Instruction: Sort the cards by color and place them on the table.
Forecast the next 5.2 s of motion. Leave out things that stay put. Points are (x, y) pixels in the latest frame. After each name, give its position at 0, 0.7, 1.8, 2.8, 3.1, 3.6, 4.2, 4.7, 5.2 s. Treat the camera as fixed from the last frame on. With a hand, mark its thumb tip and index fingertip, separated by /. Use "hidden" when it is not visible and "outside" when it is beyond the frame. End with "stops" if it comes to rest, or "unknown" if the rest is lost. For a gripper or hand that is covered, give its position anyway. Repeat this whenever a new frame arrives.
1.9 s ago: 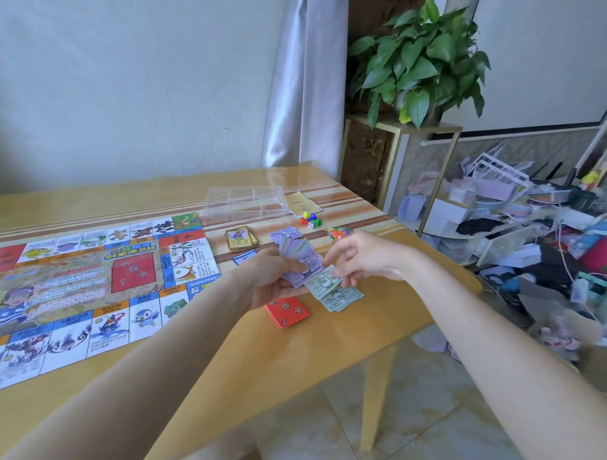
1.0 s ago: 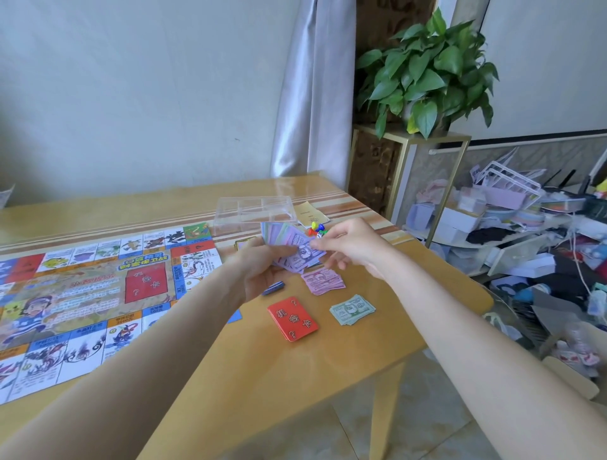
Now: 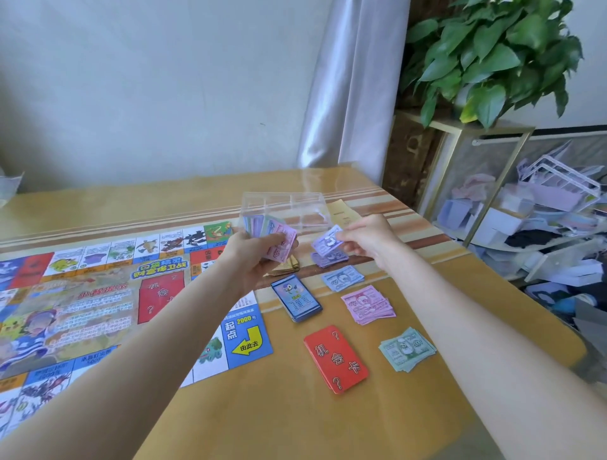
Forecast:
stack of mixed-color play money: (269, 235) (291, 251) (325, 281) (298, 253) (300, 262) (319, 266) (325, 285) (328, 285) (346, 283)
purple play banknote: (328, 241) hidden (336, 257) stops
pink play banknote: (280, 243) (305, 262) (365, 305) (367, 305) (367, 305) (367, 305) hidden hidden hidden
blue play banknote: hidden hidden (334, 291) (341, 260) (339, 277) (345, 278) (353, 279) (353, 279) hidden
pink play banknote: hidden hidden hidden (304, 264) (305, 271) (330, 281) (368, 308) (368, 309) hidden
green play banknote: hidden hidden hidden hidden hidden hidden (326, 292) (330, 292) (365, 304)
left hand: (285, 236)/(281, 232) (300, 259)/(305, 250) (333, 292)/(336, 278) (309, 255)/(312, 252) (312, 264)/(311, 258) (325, 272)/(328, 264) (331, 297)/(328, 284) (334, 294)/(332, 283) (360, 293)/(370, 285)
right hand: (336, 240)/(340, 235) (309, 257)/(311, 246) (375, 319)/(354, 291) (348, 259)/(350, 247) (351, 265)/(352, 257) (338, 275)/(335, 262) (373, 298)/(363, 272) (370, 320)/(353, 295) (373, 295)/(375, 285)

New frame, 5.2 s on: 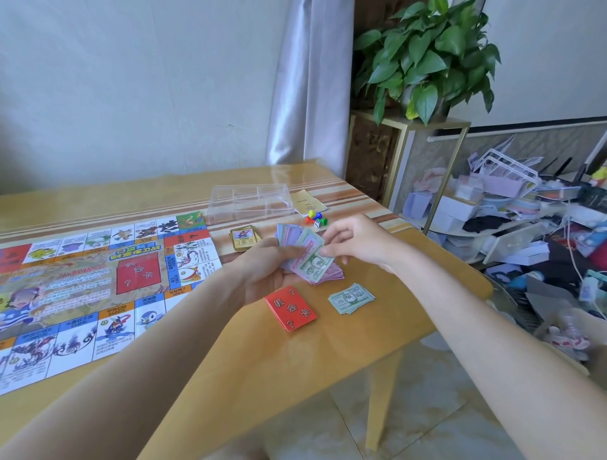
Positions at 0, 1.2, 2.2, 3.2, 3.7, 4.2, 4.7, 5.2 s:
stack of mixed-color play money: (297, 246) (309, 269) (303, 267) (293, 256) (286, 256) (293, 259) (293, 260) (290, 249)
green play banknote: (314, 262) (352, 301) (352, 301) (352, 301) (352, 301) hidden hidden hidden
small bunch of green play banknotes: hidden hidden hidden (332, 251) (350, 269) (353, 301) stops
pink play banknote: hidden (315, 286) (309, 280) (302, 272) (295, 272) (300, 273) (301, 275) (303, 265)
left hand: (308, 252)/(316, 246) (320, 289)/(323, 271) (314, 279)/(317, 266) (304, 274)/(307, 261) (297, 274)/(296, 262) (301, 276)/(302, 262) (301, 277)/(303, 264) (304, 264)/(306, 253)
right hand: (320, 254)/(322, 246) (328, 264)/(330, 262) (326, 259)/(322, 253) (331, 251)/(324, 230) (355, 267)/(343, 255) (346, 299)/(334, 275) (350, 313)/(330, 291) (311, 248)/(314, 235)

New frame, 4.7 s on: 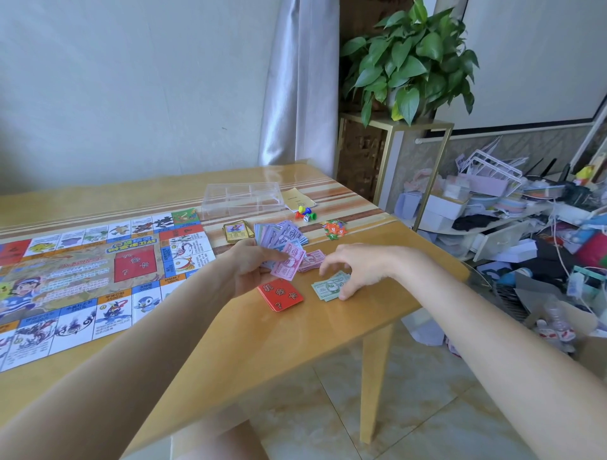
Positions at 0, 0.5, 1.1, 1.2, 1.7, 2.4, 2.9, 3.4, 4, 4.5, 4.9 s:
stack of mixed-color play money: (281, 247) (278, 237) (267, 237) (267, 236) (248, 223) (254, 222) (233, 208) (244, 214) (270, 228) (270, 226) (259, 224)
pink play banknote: (288, 261) (290, 251) (310, 262) (310, 261) (311, 261) (311, 261) (311, 261) (311, 261) (311, 261) hidden hidden
blue play banknote: hidden hidden (274, 244) (274, 245) (284, 226) (292, 241) stops
purple play banknote: hidden hidden hidden hidden (252, 223) (268, 221) (277, 214) (279, 223) hidden hidden hidden
pink play banknote: hidden hidden hidden hidden hidden hidden (240, 210) (255, 218) (301, 244) (310, 259) (310, 259)
left hand: (288, 263)/(290, 251) (291, 251)/(293, 240) (275, 243)/(274, 238) (275, 245)/(273, 240) (256, 223)/(261, 225) (264, 225)/(270, 224) (238, 213)/(242, 211) (255, 218)/(257, 216) (278, 235)/(286, 230) (278, 225)/(291, 229) (269, 225)/(272, 225)
right hand: (335, 296)/(316, 277) (297, 235)/(301, 224) (320, 255)/(317, 246) (316, 249)/(317, 240) (294, 224)/(295, 216) (274, 218)/(275, 214) (286, 211)/(282, 206) (258, 204)/(261, 206) (301, 243)/(302, 235) (277, 221)/(284, 220) (276, 230)/(275, 218)

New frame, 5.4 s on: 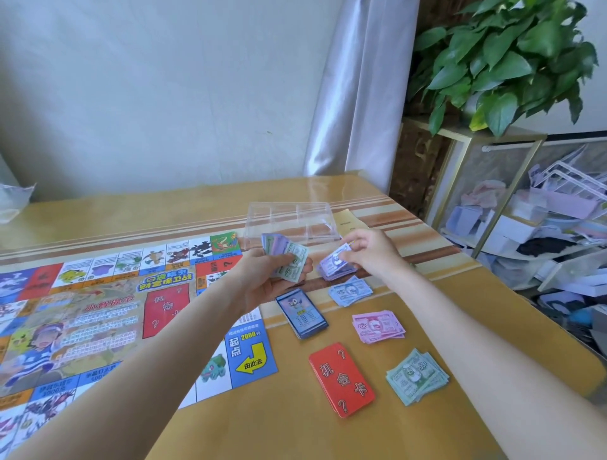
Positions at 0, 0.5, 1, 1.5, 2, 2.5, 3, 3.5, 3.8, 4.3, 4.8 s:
stack of mixed-color play money: (285, 254) (301, 258) (292, 258) (338, 299) (339, 301) (324, 283) (313, 275) (305, 253) (286, 246) (295, 254) (299, 270)
green play banknote: (291, 262) (312, 267) (351, 253) (391, 350) (408, 374) stops
purple play banknote: hidden hidden (296, 264) (343, 308) (349, 313) (346, 297) (342, 292) (335, 275) (341, 247) (336, 269) (336, 269)
blue play banknote: hidden hidden hidden hidden hidden hidden hidden (319, 257) (297, 251) (308, 261) (348, 291)
left hand: (296, 259)/(300, 256) (313, 259)/(317, 259) (298, 259)/(303, 257) (349, 304)/(353, 298) (355, 310)/(357, 300) (339, 283)/(343, 279) (331, 284)/(333, 274) (319, 262)/(322, 253) (295, 256)/(295, 246) (308, 263)/(308, 255) (311, 280)/(316, 277)
right hand: (341, 255)/(341, 246) (312, 255)/(314, 250) (357, 248)/(356, 243) (395, 342)/(395, 330) (356, 307)/(364, 307) (351, 292)/(352, 280) (345, 285)/(346, 269) (338, 269)/(338, 256) (349, 243)/(351, 238) (310, 245)/(320, 248) (353, 288)/(356, 280)

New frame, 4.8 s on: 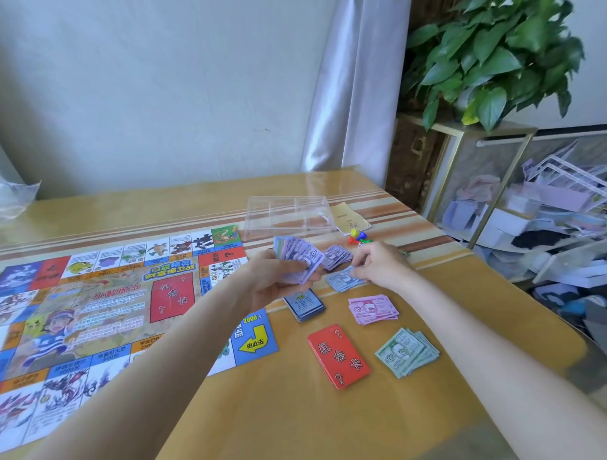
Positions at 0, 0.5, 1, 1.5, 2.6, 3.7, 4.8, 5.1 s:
stack of mixed-color play money: (298, 257) (317, 270) (321, 275) (309, 271) (308, 241) (314, 252) (328, 276) (326, 281)
small bunch of purple play banknotes: (304, 262) (331, 279) (343, 282) (341, 282) (334, 253) hidden hidden (346, 265)
small bunch of pink play banknotes: hidden hidden hidden (315, 273) (313, 244) (327, 257) (355, 285) (356, 297)
left hand: (309, 266)/(314, 264) (324, 273)/(337, 267) (329, 280)/(343, 272) (322, 267)/(333, 264) (313, 239)/(315, 237) (331, 252)/(335, 253) (344, 274)/(352, 272) (343, 280)/(351, 278)
right hand: (350, 276)/(352, 268) (330, 270)/(334, 264) (338, 272)/(342, 261) (337, 271)/(341, 259) (326, 248)/(326, 236) (325, 241)/(326, 237) (354, 274)/(353, 269) (358, 283)/(364, 279)

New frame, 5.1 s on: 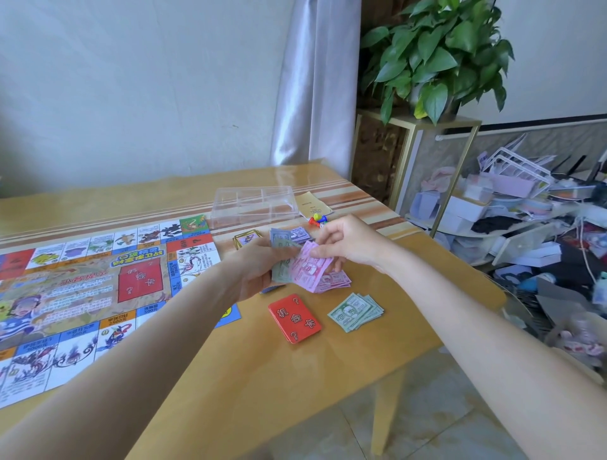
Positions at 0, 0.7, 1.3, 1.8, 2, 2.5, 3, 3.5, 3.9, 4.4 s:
stack of mixed-color play money: (284, 254) (288, 263) (289, 263) (287, 253) (296, 262) (297, 249) (293, 243) (290, 240) (288, 240) (304, 261)
small bunch of pink play banknotes: (310, 267) (327, 279) stops
small bunch of green play banknotes: (284, 262) (288, 269) (289, 269) (289, 261) (298, 265) (311, 258) (310, 257) (312, 259) (314, 263) (345, 295)
left hand: (298, 252)/(306, 251) (299, 258)/(304, 259) (304, 260)/(308, 261) (301, 250)/(306, 253) (312, 262)/(320, 261) (307, 258)/(313, 252) (308, 251)/(308, 243) (307, 249)/(305, 242) (306, 252)/(301, 243) (311, 266)/(305, 262)
right hand: (311, 254)/(316, 250) (324, 269)/(326, 252) (328, 289)/(310, 269) (300, 255)/(299, 246) (306, 252)/(307, 250) (320, 257)/(318, 245) (318, 251)/(318, 243) (318, 254)/(316, 239) (321, 257)/(317, 245) (353, 289)/(355, 289)

